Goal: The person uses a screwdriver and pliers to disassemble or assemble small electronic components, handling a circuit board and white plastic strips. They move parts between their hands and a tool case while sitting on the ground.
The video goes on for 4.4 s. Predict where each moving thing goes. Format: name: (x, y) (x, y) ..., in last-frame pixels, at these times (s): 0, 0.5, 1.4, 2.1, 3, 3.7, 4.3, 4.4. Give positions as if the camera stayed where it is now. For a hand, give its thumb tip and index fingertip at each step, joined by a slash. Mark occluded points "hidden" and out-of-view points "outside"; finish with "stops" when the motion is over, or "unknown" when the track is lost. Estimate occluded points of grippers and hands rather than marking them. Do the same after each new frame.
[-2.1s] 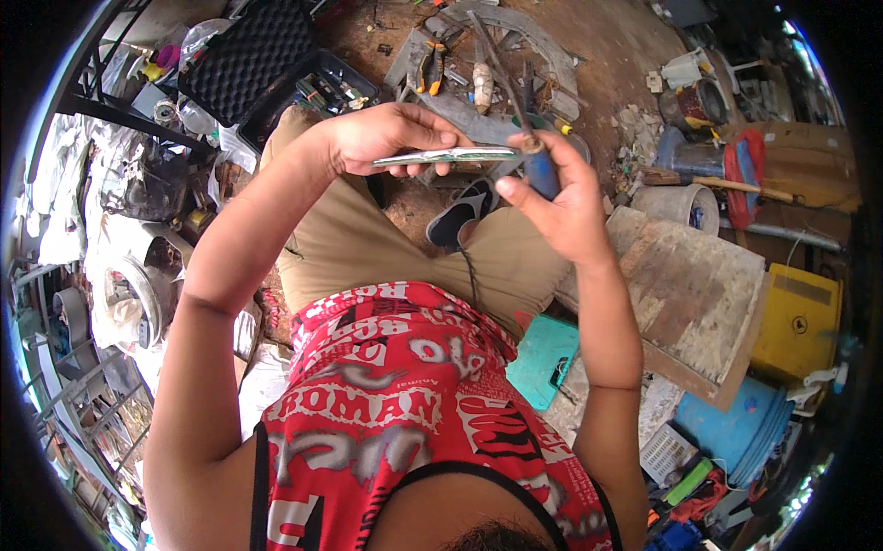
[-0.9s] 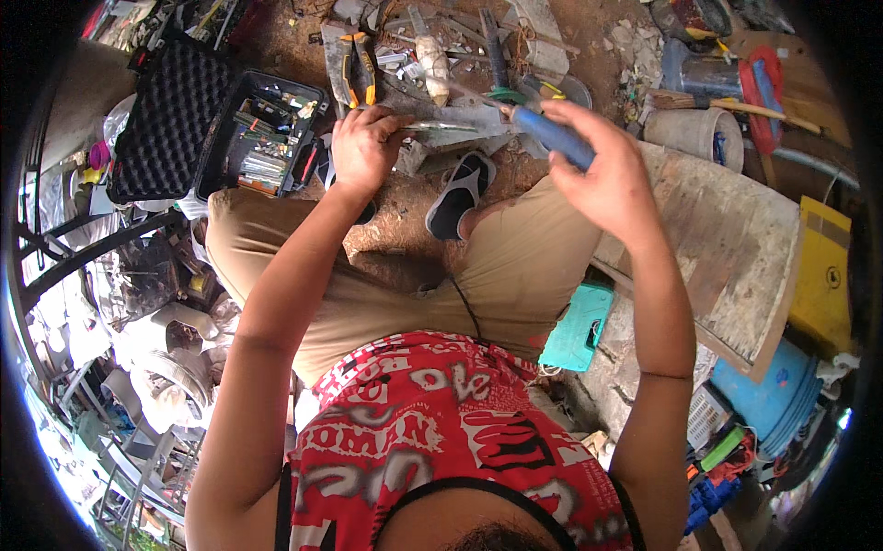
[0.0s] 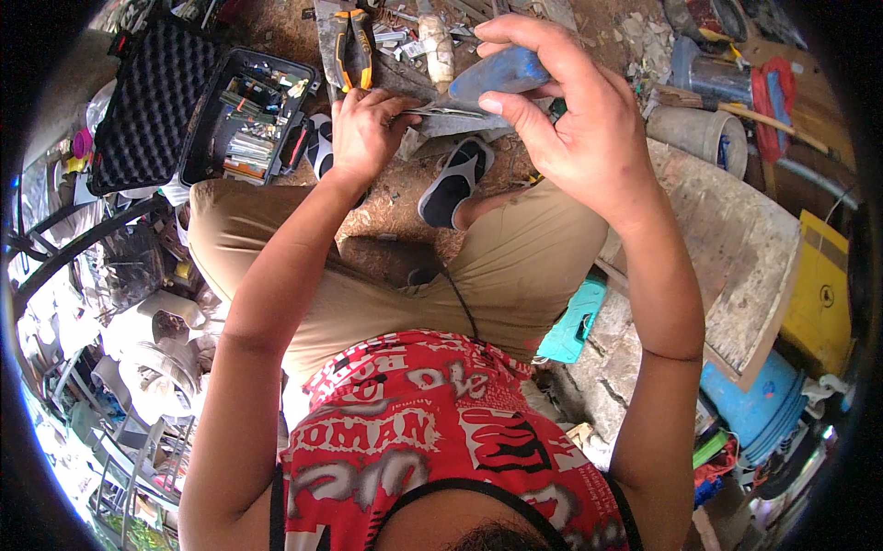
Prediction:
blue-handled chisel: (480, 83) (462, 72) (446, 55) (453, 64) (468, 59) (463, 64) (443, 79) (460, 92)
black-handled hammer with green collar: (508, 47) (508, 47) (508, 47) (486, 13) hidden (508, 89) hidden hidden
left hand: (415, 117)/(413, 104) (428, 117)/(423, 96) (435, 107)/(415, 106) (435, 106)/(419, 104) (436, 105)/(420, 104) (436, 107)/(416, 107) (426, 113)/(418, 89) (414, 118)/(396, 89)
right hand: (491, 94)/(484, 28) (483, 77)/(464, 7) (518, 63)/(552, 28) (466, 63)/(493, 28) (749, 179)/(776, 82) (506, 108)/(519, 73) (453, 99)/(438, 44) (471, 107)/(465, 54)

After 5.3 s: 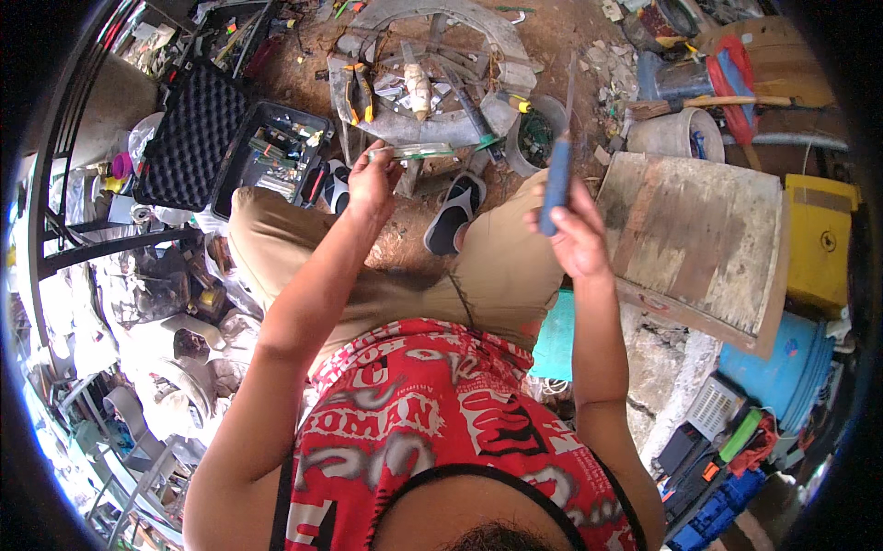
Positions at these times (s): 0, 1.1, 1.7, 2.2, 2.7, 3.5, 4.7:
blue-handled chisel: (563, 145) (449, 240) (439, 247) (431, 244) (425, 238) (505, 189) (489, 123)
green circuit board: (414, 152) (319, 175) (316, 182) (316, 186) (324, 184) (330, 158) (386, 208)
white metal display frame strip: (414, 149) (319, 172) (316, 178) (316, 181) (324, 179) (330, 153) (447, 149)
left hand: (389, 147)/(384, 142) (311, 176)/(322, 149) (305, 191)/(302, 149) (323, 195)/(309, 159) (353, 190)/(325, 167) (332, 157)/(328, 137) (390, 222)/(397, 175)
right hand: (562, 207)/(560, 170) (480, 278)/(480, 234) (477, 284)/(469, 241) (465, 278)/(457, 237) (454, 269)/(449, 229) (500, 244)/(509, 214) (477, 170)/(483, 152)

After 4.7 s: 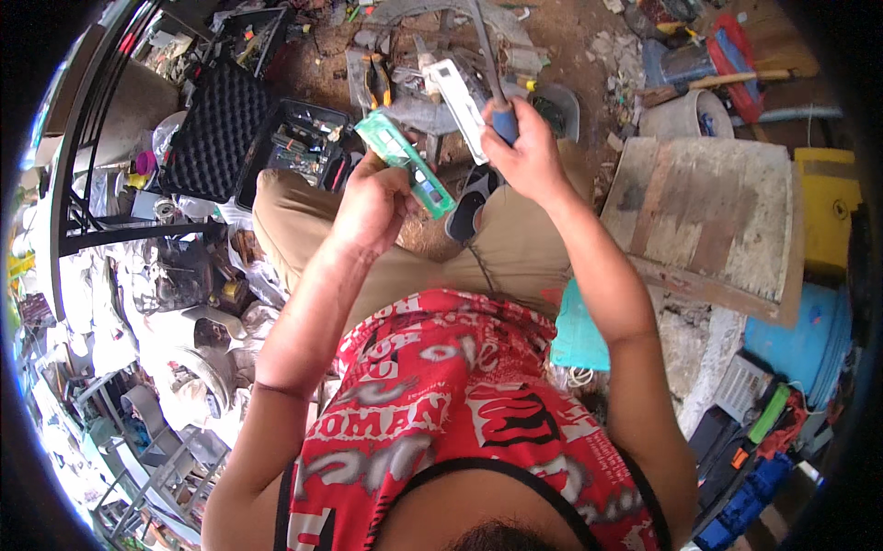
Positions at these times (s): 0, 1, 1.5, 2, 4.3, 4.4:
blue-handled chisel: (495, 85) (494, 64) (464, 82) (465, 93) (451, 84) (450, 90)
green circuit board: (404, 164) (361, 144) (360, 120) (359, 132) (365, 143) (367, 145)
white metal display frame strip: (459, 110) (457, 73) (418, 109) (416, 130) (408, 135) (413, 137)
left hand: (409, 175)/(414, 134) (358, 140)/(361, 121) (363, 98)/(366, 84) (376, 104)/(376, 93) (375, 123)/(377, 117) (377, 123)/(379, 118)
right hand: (488, 128)/(492, 112) (471, 90)/(469, 76) (452, 132)/(441, 110) (452, 151)/(441, 129) (438, 105)/(439, 83) (430, 110)/(428, 88)

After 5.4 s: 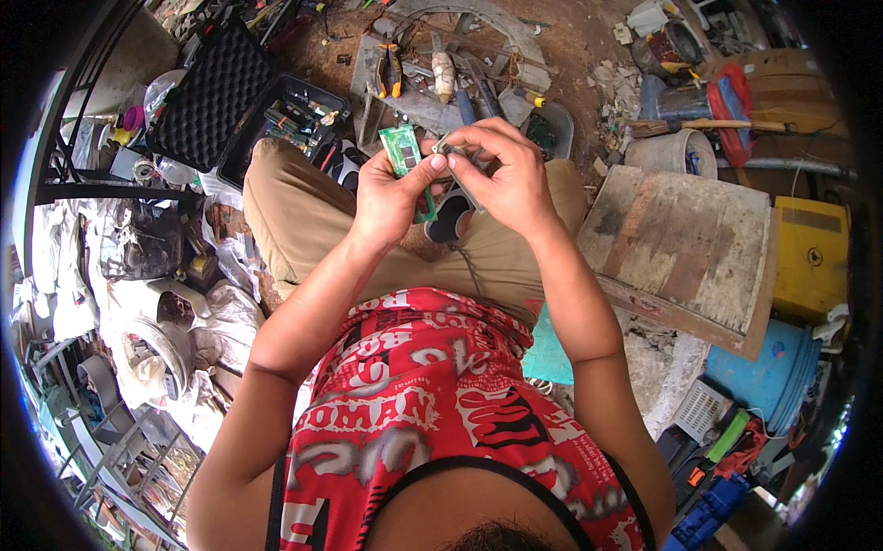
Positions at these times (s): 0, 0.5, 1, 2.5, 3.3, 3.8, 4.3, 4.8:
green circuit board: (408, 168) (403, 166) (401, 167) (393, 176) (375, 152) (401, 138) (515, 132) (488, 142)
white metal display frame strip: (462, 176) (455, 180) (454, 174) (450, 178) (415, 153) (438, 142) (557, 153) (558, 144)
left hand: (438, 158)/(435, 147) (440, 167)/(437, 158) (433, 157)/(429, 146) (412, 154)/(409, 146) (385, 126)/(382, 123) (411, 113)/(407, 109) (535, 124)/(530, 117) (470, 104)/(501, 111)
right hand: (458, 157)/(457, 140) (452, 161)/(455, 147) (453, 155)/(457, 147) (511, 149)/(511, 132) (541, 194)/(541, 191) (568, 164)/(569, 161) (563, 180)/(558, 161) (562, 166)/(552, 148)

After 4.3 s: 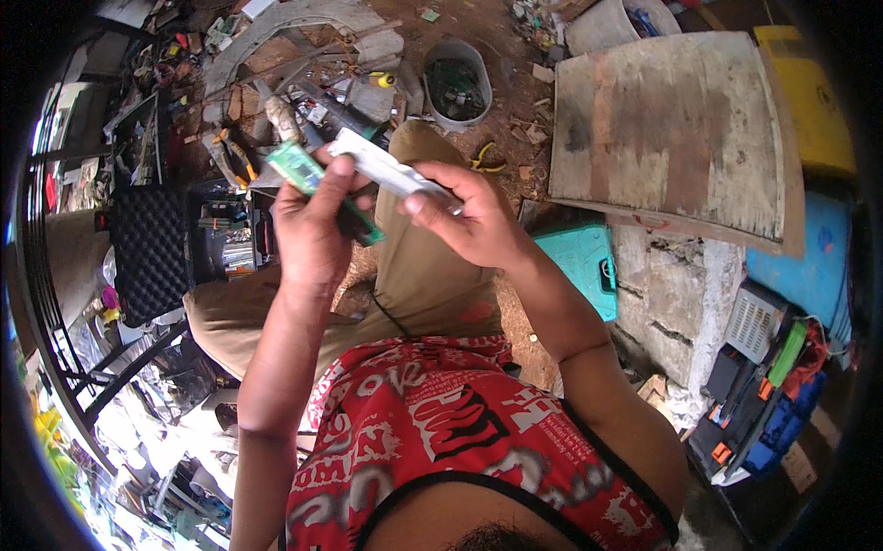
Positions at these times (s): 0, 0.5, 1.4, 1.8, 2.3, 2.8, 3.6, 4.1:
green circuit board: (324, 191) (316, 211) (261, 232) (255, 229) (261, 224) (255, 205) (257, 198) (261, 194)
white metal display frame strip: (393, 171) (397, 149) (308, 107) (317, 71) (301, 73) hidden hidden hidden
left hand: (340, 163)/(337, 151) (270, 192)/(313, 161) (236, 213)/(260, 201) (223, 216)/(248, 196) (226, 212)/(254, 191) (236, 204)/(237, 187) stops
right hand: (416, 203)/(405, 174) (414, 177)/(397, 155) (322, 102)/(311, 101) (325, 63)/(319, 73) (294, 62)/(302, 65) (279, 228)/(270, 189) (292, 217)/(278, 190) (301, 204)/(287, 179)

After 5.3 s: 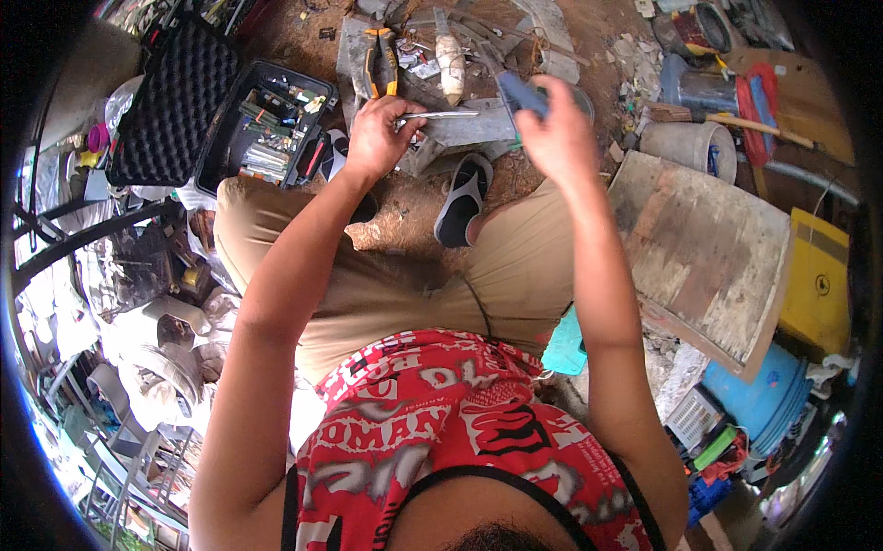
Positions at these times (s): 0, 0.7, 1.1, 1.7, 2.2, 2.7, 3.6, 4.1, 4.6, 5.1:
blue-handled chisel: (510, 85) (542, 116) (484, 111) (501, 106) (490, 112) (501, 107) (493, 103) (486, 106) (532, 92) (532, 76)
green circuit board: (435, 116) (438, 77) (446, 82) (444, 94) (425, 98) (427, 96) (439, 104) (444, 108) (453, 128) (454, 131)
left hand: (420, 121)/(417, 112) (432, 101)/(425, 95) (457, 133)/(437, 95) (438, 97)/(427, 62) (430, 93)/(433, 86) (417, 90)/(436, 64) (435, 108)/(450, 74) (442, 113)/(446, 74) (435, 132)/(431, 124) (427, 134)/(426, 128)
right hand: (522, 112)/(543, 82) (508, 120)/(522, 110) (444, 117)/(451, 112) (469, 125)/(475, 115) (457, 129)/(464, 116) (460, 124)/(461, 108) (455, 109)/(466, 91) (459, 115)/(465, 94) (526, 104)/(528, 50) (526, 75)/(554, 37)

